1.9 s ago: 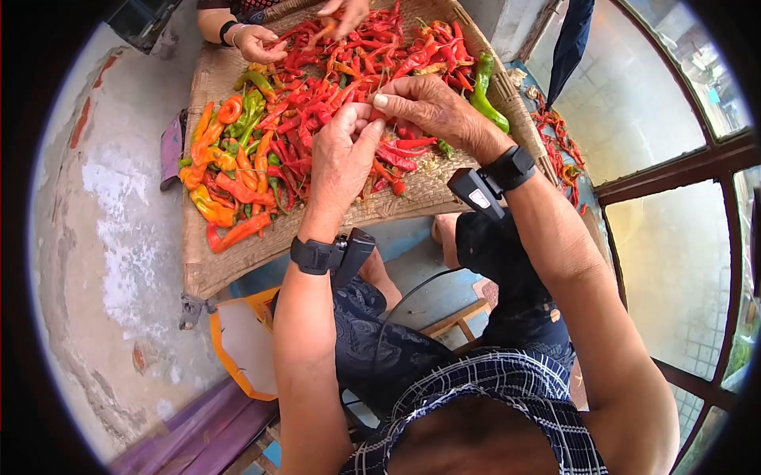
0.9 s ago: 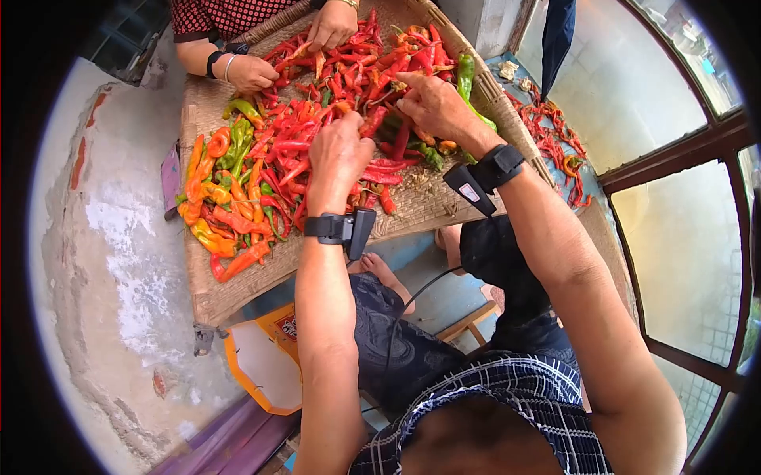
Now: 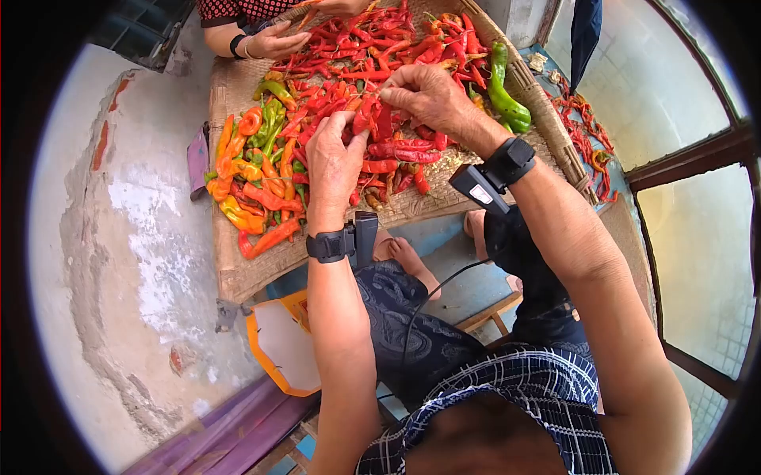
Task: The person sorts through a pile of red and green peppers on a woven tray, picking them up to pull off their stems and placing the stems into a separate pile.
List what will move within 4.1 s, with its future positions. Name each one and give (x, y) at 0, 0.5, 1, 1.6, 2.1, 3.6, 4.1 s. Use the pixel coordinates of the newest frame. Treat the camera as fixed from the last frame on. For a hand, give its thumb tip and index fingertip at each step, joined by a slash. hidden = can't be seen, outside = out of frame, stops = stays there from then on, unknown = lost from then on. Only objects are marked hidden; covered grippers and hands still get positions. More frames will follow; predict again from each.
short wide red pepper: (366, 115) (398, 97) hidden hidden hidden hidden hidden
orange-red tapered pepper: (350, 104) (350, 104) (373, 104) (459, 25) (459, 25) hidden hidden
slim orange pepper: hidden hidden hidden hidden (385, 115) (449, 37) (449, 37)
small red pepper: hidden hidden hidden hidden hidden (378, 95) (372, 113)
left hand: (364, 131)/(353, 113) (344, 128)/(331, 116) (356, 138)/(353, 130) (366, 121)/(360, 107) (373, 117)/(371, 108) (380, 103)/(370, 94) (378, 110)/(372, 104)
right hand: (382, 93)/(389, 100) (435, 34)/(436, 28) (400, 70)/(400, 80) (420, 60)/(409, 66) (400, 128)/(399, 117) (417, 88)/(417, 91) (394, 88)/(401, 102)

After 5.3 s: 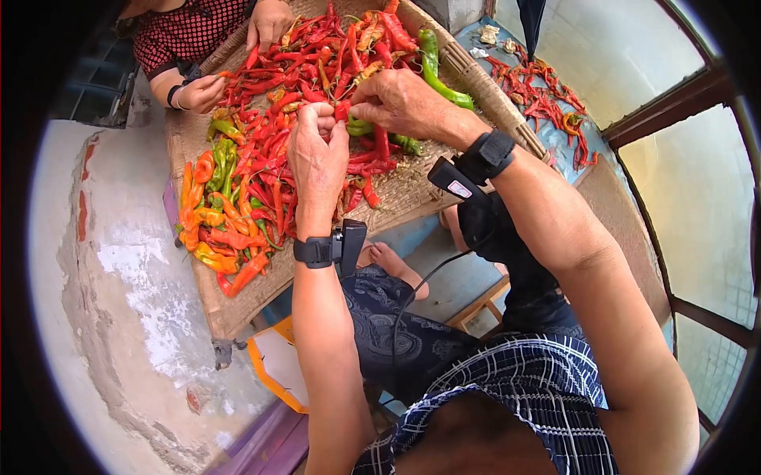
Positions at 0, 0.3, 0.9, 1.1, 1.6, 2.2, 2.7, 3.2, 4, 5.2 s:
large long green pepper: (435, 75) (435, 75) (435, 75) (435, 75) (435, 75) (435, 75) (435, 75) (439, 76) (446, 78) (448, 109)
slim orange-brown pepper: hidden hidden (365, 111) (357, 106) (388, 34) hidden hidden hidden hidden hidden
round orange pepper: hidden hidden hidden hidden hidden hidden hidden (392, 60) hidden (344, 36)
left hand: (340, 126)/(328, 113) (349, 121)/(339, 107) (373, 130)/(359, 123) (350, 128)/(345, 129) (308, 123)/(310, 121) (316, 124)/(311, 126) (332, 128)/(326, 132) (398, 88)/(395, 61) (383, 73)/(398, 63) (389, 126)/(374, 93)
right hand: (356, 111)/(362, 102) (347, 93)/(357, 91) (382, 124)/(385, 111) (385, 117)/(384, 108) (382, 46)/(393, 38) (354, 45)/(351, 57) (384, 94)/(383, 84) (401, 35)/(401, 35) (441, 15)/(431, 21) (428, 24)/(417, 29)

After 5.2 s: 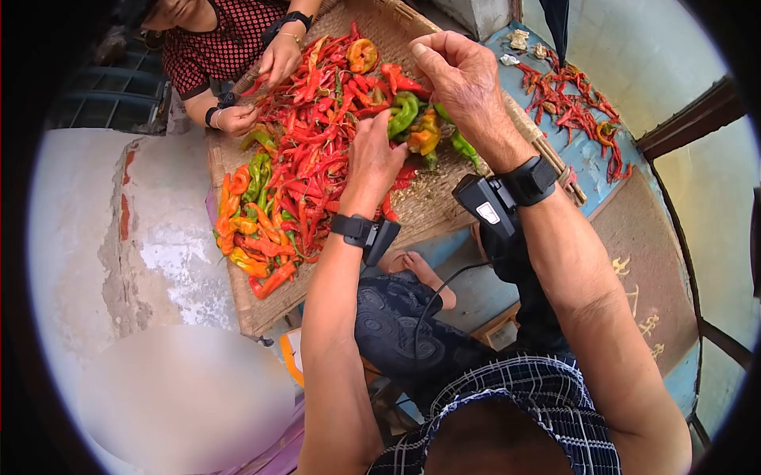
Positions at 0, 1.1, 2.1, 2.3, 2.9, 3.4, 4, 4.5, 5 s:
red chili pepper: hidden hidden (338, 120) (345, 85) hidden hidden hidden hidden hidden
red chili pepper: hidden hidden hidden hidden (298, 168) (324, 188) hidden hidden hidden
left hand: (405, 146)/(389, 114) (392, 166)/(396, 148) (320, 150)/(332, 146) (297, 182)/(313, 177) (304, 180)/(310, 173) (296, 200)/(302, 195) (345, 165)/(329, 139) (292, 159)/(289, 150) (279, 166)/(279, 158)
right hand: (419, 49)/(413, 54) (368, 107)/(377, 106) (345, 144)/(349, 137) (339, 112)/(347, 130) (303, 156)/(318, 151) (337, 185)/(356, 185) (335, 149)/(335, 130) (335, 149)/(335, 132) (351, 192)/(359, 189)

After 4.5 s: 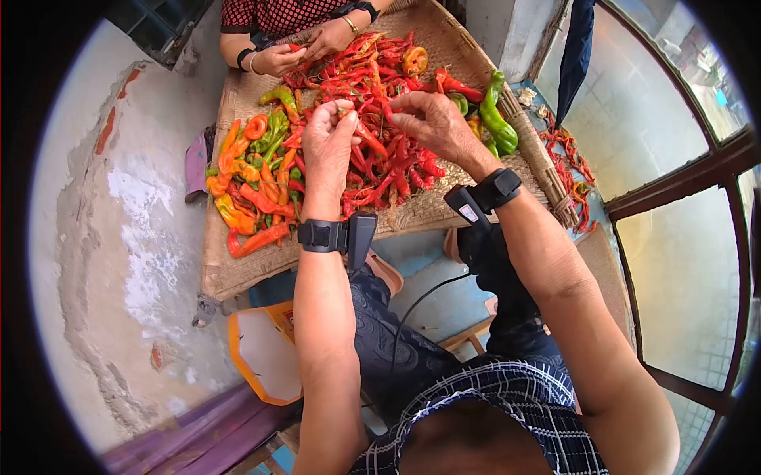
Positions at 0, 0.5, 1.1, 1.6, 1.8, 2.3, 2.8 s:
thin red chili pepper: hidden hidden hidden (367, 132) (381, 123) hidden hidden
left hand: (355, 110)/(352, 102) (332, 114)/(330, 109) (388, 130)/(391, 115) (347, 126)/(342, 119) (378, 125)/(372, 120) (364, 137)/(361, 126) (345, 113)/(346, 118)
right hand: (398, 118)/(399, 106) (393, 162)/(398, 163) (421, 109)/(421, 107) (405, 126)/(405, 114) (393, 135)/(392, 117) (409, 117)/(409, 104) (411, 123)/(409, 114)

